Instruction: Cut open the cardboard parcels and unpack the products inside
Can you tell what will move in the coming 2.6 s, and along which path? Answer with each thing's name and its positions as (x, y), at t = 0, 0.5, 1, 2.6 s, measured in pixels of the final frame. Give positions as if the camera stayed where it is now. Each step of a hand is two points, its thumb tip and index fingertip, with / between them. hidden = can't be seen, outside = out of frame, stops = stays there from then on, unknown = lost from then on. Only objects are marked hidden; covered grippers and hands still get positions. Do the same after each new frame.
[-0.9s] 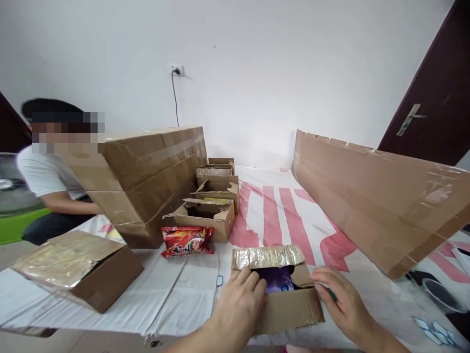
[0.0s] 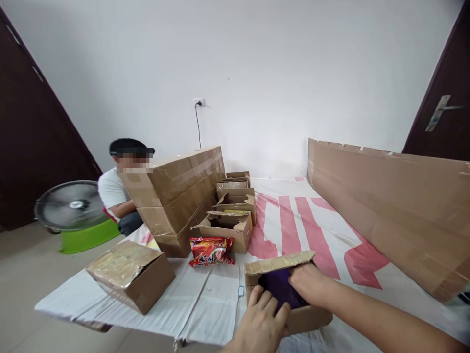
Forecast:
small taped cardboard box: (288, 292) (288, 291) (293, 276) (297, 252)
purple tissue pack: (283, 287) (283, 289) (290, 271) (294, 218)
left hand: (293, 327)/(286, 310) (290, 324)/(286, 310) (275, 298)/(278, 296) (287, 220)/(282, 202)
right hand: (297, 282)/(293, 286) (295, 279)/(289, 279) (303, 257)/(299, 264) (300, 225)/(312, 209)

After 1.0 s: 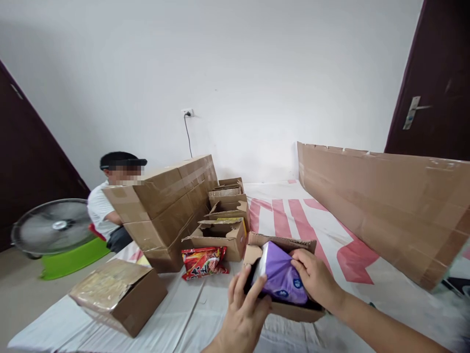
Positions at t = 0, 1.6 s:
small taped cardboard box: (285, 279) (288, 255)
purple tissue pack: (281, 275) (283, 222)
left hand: (267, 303)/(270, 301) (276, 224)/(271, 206)
right hand: (293, 259)/(290, 266) (289, 227)/(300, 211)

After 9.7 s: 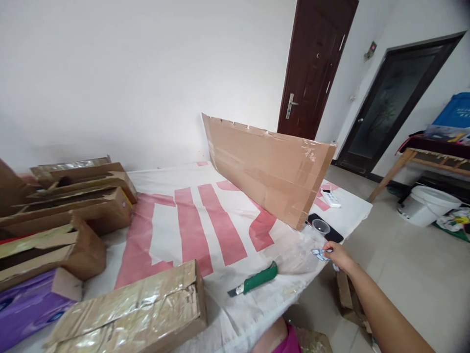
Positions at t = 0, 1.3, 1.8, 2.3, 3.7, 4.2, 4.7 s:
bunch of small blue key tags: (322, 254) (316, 254) (316, 254) (253, 309) hidden hidden hidden
right hand: (319, 248)/(321, 249) (312, 250)/(313, 248) (310, 249)/(311, 247) (252, 306)/(247, 306) unknown

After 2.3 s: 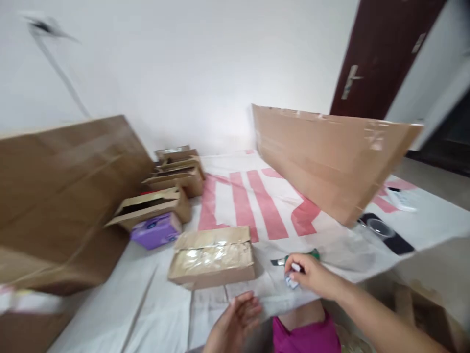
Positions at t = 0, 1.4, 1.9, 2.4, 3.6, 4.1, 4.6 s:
small taped cardboard box: (213, 257) (213, 257) (213, 257) (213, 257) (219, 268) stops
green utility knife: (300, 258) (300, 258) (300, 258) (300, 258) (223, 257) (281, 235) (283, 266)
bunch of small blue key tags: (292, 278) outside hidden hidden hidden hidden hidden
left hand: (239, 293)/(253, 295) outside outside (162, 278)/(161, 245) (190, 275)/(178, 249) (187, 273)/(179, 253) (192, 283)/(184, 267)

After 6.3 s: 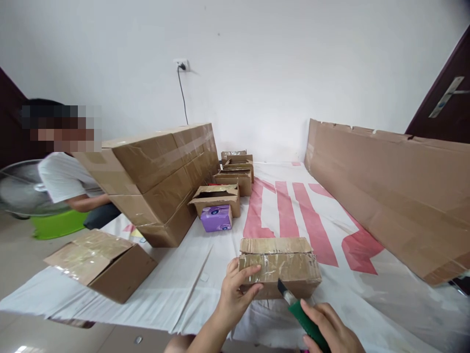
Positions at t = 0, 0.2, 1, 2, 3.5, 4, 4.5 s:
small taped cardboard box: (279, 268) (279, 267) (277, 268) (274, 270) (284, 273) (287, 280) (285, 282)
green utility knife: hidden hidden (307, 272) (294, 235) (402, 333) (385, 309) (367, 285)
left hand: (262, 283)/(261, 269) (262, 284)/(261, 268) (262, 287)/(261, 270) (263, 288)/(262, 270) (252, 295)/(246, 263) (260, 278)/(262, 269) (262, 280)/(264, 267)

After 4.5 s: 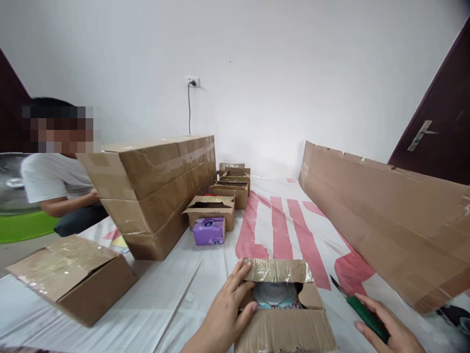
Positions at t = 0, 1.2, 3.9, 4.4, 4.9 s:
small taped cardboard box: (281, 304) (285, 300) (285, 261) stops
green utility knife: (361, 311) hidden (324, 323) stops
pink wet wipes pack: (276, 295) (276, 295) (276, 314) (273, 225) (268, 301)
left hand: (255, 302)/(257, 287) (253, 300)/(252, 270) (259, 332)/(251, 289) (257, 234)/(243, 210) (251, 313)/(241, 279)

